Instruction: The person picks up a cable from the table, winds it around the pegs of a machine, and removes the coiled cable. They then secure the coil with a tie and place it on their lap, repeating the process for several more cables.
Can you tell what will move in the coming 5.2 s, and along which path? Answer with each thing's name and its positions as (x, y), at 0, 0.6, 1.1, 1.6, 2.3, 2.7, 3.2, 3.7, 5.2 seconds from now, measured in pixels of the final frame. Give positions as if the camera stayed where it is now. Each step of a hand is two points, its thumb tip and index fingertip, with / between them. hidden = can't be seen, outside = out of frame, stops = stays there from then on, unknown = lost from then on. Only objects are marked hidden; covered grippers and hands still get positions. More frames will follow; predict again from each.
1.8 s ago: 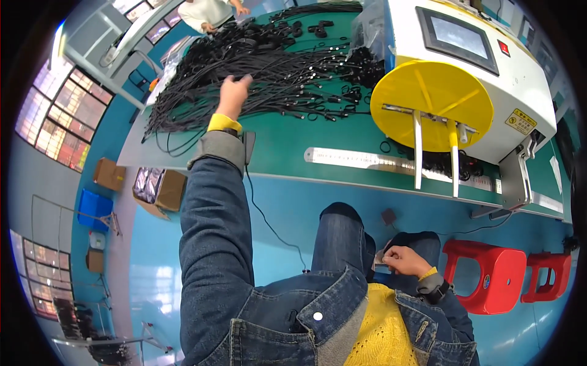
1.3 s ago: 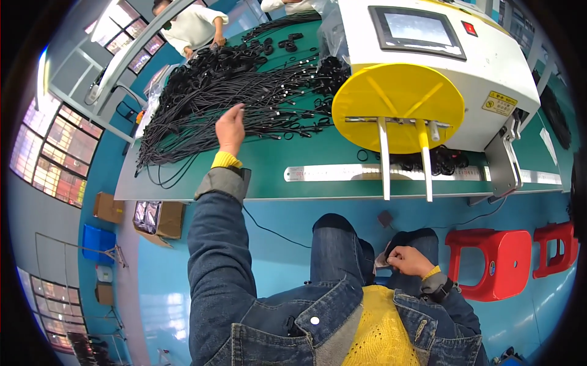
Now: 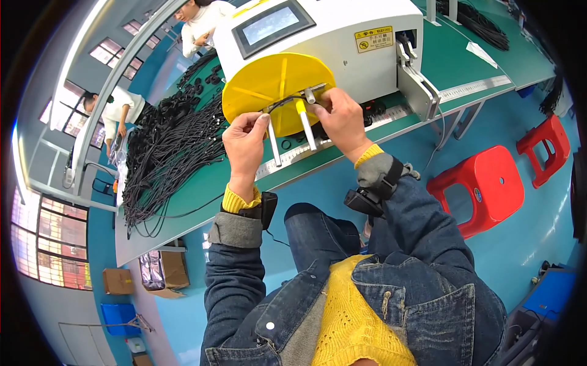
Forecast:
black cable: (283, 101) (268, 120) (286, 129) (300, 127) (293, 126) (300, 129) (306, 132) (323, 186) (339, 231)
left hand: (266, 117)/(266, 117) (259, 137)/(256, 125) (271, 154)/(268, 137) (297, 146)/(288, 126) (293, 145)/(286, 143) (292, 133)/(264, 108) (303, 147)/(291, 137) (325, 199)/(314, 196) (351, 238)/(347, 242)
right hand: (315, 107)/(324, 104) (367, 177)/(375, 180) (366, 189)/(374, 191) (322, 148)/(331, 148) (317, 137)/(322, 114) (315, 138)/(317, 89) (306, 140)/(311, 118) (324, 190)/(330, 176) (342, 224)/(343, 217)

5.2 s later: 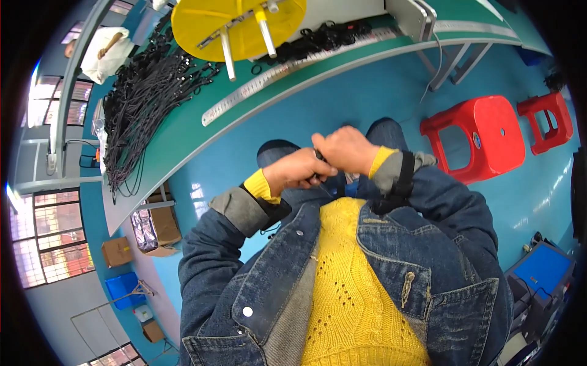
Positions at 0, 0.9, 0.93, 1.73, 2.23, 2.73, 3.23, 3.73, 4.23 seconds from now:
black cable: (320, 161) (258, 167) (257, 167) (265, 146) (307, 150) (297, 153) (298, 163) (302, 169) (301, 168)
small black elastic tie: (257, 69) hidden hidden (279, 168) (313, 154) (301, 149) (297, 156) hidden hidden
left hand: (334, 170)/(330, 175) (274, 162)/(273, 166) (272, 161)/(272, 165) (281, 137)/(283, 140) (321, 162)/(320, 158) (314, 176)/(318, 155) (292, 150)/(315, 160) (286, 143)/(313, 139) (290, 143)/(311, 145)
right hand: (324, 153)/(325, 146) (256, 87)/(261, 82) (255, 76)/(262, 72) (290, 158)/(288, 168) (318, 150)/(298, 132) (295, 129)/(308, 130) (300, 145)/(307, 131) (308, 180)/(289, 148) (306, 181)/(287, 144)

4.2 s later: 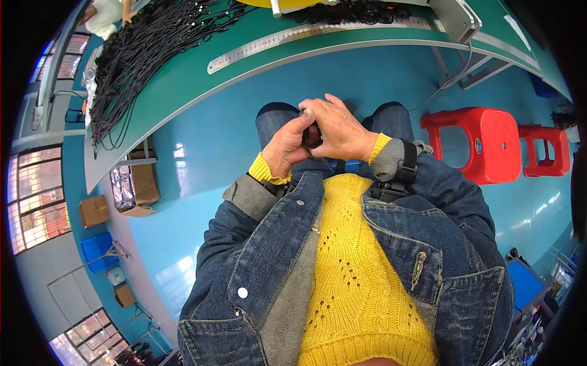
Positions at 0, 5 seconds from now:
black cable: (312, 134) (293, 142)
left hand: (306, 106)/(325, 112) (304, 121)/(304, 131)

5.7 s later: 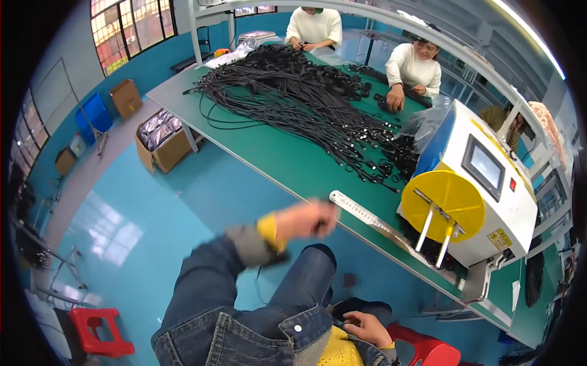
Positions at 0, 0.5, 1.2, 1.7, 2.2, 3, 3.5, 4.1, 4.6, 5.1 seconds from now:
black cable: (321, 222) (308, 159) (291, 91) hidden hidden hidden hidden hidden hidden hidden
black cable: hidden hidden (302, 160) (373, 314) (433, 222) (422, 211) (424, 225) (431, 236) stops
left hand: (337, 205)/(332, 216) (307, 136)/(309, 134) (300, 160)/(309, 157) (358, 316)/(357, 320) (418, 216)/(419, 212) (409, 212)/(413, 204) (405, 227)/(414, 215) (426, 245)/(431, 224) (423, 243)/(435, 213) (423, 244)/(424, 233)
right hand: (345, 327)/(345, 317) (346, 315)/(345, 308) (355, 311)/(354, 301) (410, 316)/(417, 305) (442, 248)/(446, 243) (402, 289)/(401, 289) (388, 296)/(387, 296) (418, 250)/(427, 247) (421, 242)/(448, 226) (423, 239)/(436, 236)

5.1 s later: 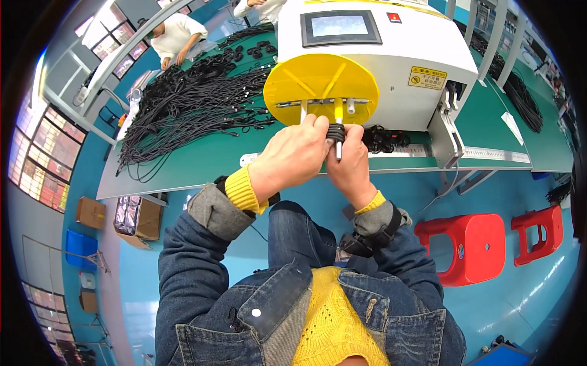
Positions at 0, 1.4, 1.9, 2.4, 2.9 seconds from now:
black cable: (335, 134) (323, 222) (323, 224) (316, 224) (327, 213)
left hand: (326, 145)/(317, 134) (329, 239)/(327, 242) (328, 236)/(326, 243) (323, 237)/(317, 239) (339, 222)/(336, 225)
right hand: (328, 139)/(341, 127) (322, 222)/(320, 216) (324, 223)/(321, 220) (326, 225)/(325, 212) (391, 146)/(394, 142)

